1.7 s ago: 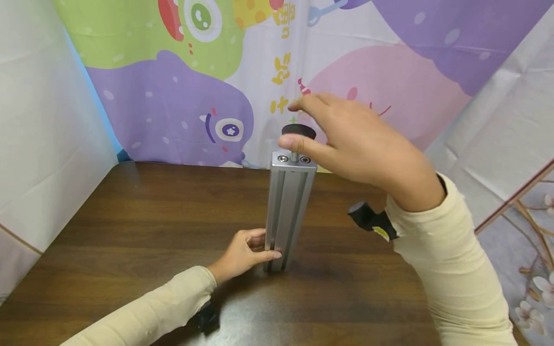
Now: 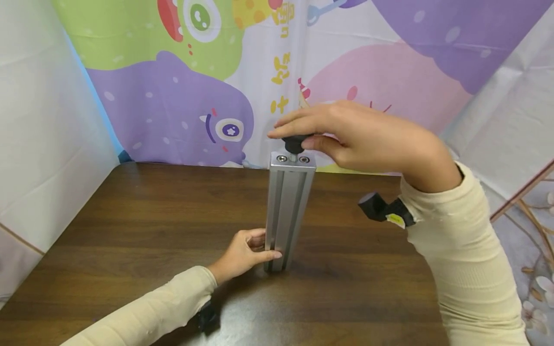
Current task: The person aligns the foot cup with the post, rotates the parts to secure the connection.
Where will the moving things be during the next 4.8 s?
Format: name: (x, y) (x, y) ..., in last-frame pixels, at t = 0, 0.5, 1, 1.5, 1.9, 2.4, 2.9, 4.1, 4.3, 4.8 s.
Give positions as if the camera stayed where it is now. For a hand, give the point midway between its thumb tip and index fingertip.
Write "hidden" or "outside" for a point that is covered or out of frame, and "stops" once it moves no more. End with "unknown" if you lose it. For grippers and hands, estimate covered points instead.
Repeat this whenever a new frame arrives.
right hand: (283, 142) (283, 141) (286, 135) (284, 142) (285, 138) (284, 130) (281, 143) (282, 128) (279, 140) (285, 145)

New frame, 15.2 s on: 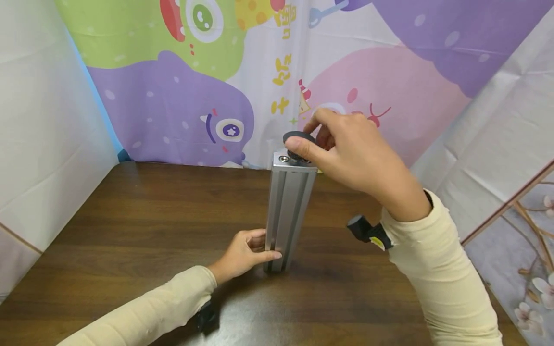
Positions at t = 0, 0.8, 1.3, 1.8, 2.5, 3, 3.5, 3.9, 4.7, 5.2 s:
right hand: (292, 142) (292, 150) (291, 139) (290, 148) (289, 138) (295, 142) (297, 152) (291, 145) (289, 150) (290, 135)

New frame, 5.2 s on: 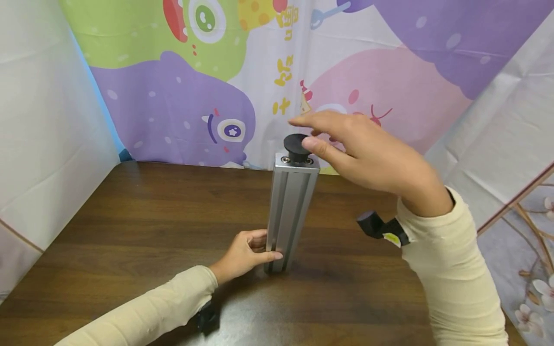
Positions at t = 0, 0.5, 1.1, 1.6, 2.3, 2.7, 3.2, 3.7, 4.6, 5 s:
right hand: (293, 135) (289, 149) (294, 147) (295, 146) (293, 147) stops

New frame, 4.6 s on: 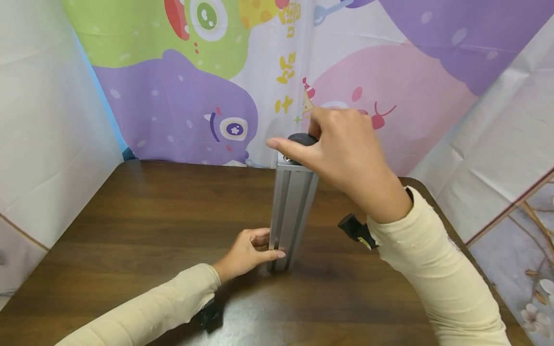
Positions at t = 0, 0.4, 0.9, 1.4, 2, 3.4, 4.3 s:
silver aluminum post: (292, 212) (291, 213) (291, 213) (291, 213) (292, 213) (290, 209) (303, 205)
black threaded foot cup: (302, 141) (303, 143) (304, 143) (301, 142) (303, 144) (303, 143) (368, 179)
left hand: (281, 243) (281, 242) (281, 243) (281, 243) (281, 244) (283, 237) (254, 224)
right hand: (292, 147) (292, 146) (288, 151) (292, 148) (285, 143) (292, 144) (357, 180)

